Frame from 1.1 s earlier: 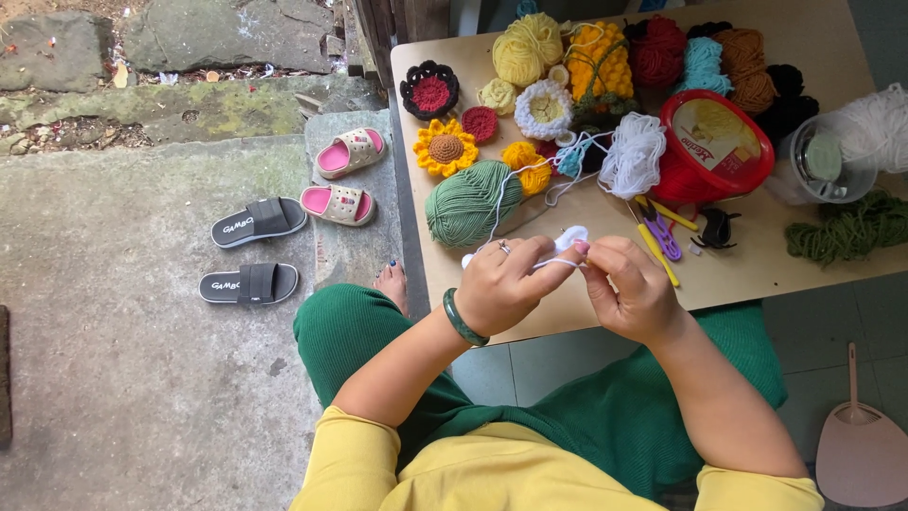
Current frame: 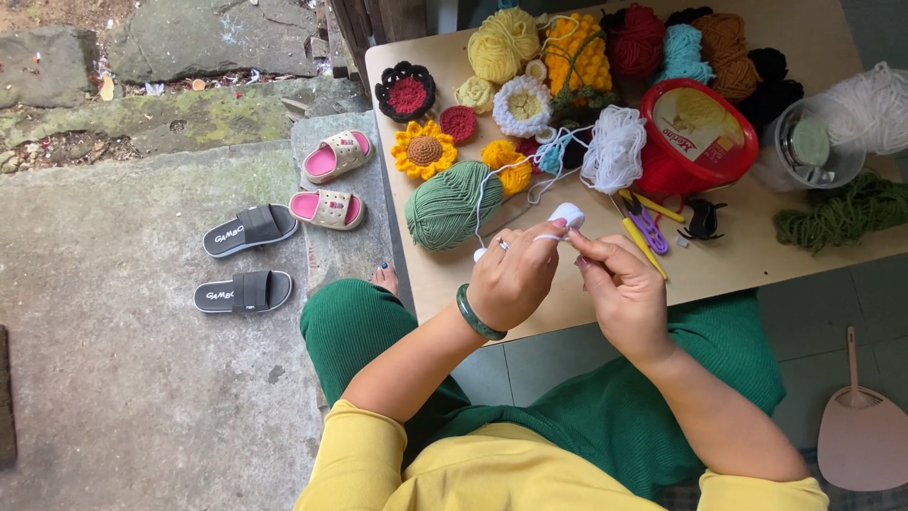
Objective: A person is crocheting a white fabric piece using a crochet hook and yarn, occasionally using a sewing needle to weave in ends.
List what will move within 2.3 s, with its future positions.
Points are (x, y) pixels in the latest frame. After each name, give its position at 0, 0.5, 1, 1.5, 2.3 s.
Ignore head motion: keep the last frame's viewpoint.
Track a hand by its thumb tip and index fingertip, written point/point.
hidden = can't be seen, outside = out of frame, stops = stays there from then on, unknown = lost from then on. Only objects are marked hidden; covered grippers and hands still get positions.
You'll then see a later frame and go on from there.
crochet hook: (579, 247) (591, 263) (592, 263) (593, 267) (579, 263)
left hand: (554, 239)/(564, 226) (560, 255)/(556, 261) (563, 256)/(557, 264) (559, 259)/(556, 262) (543, 243)/(532, 260)

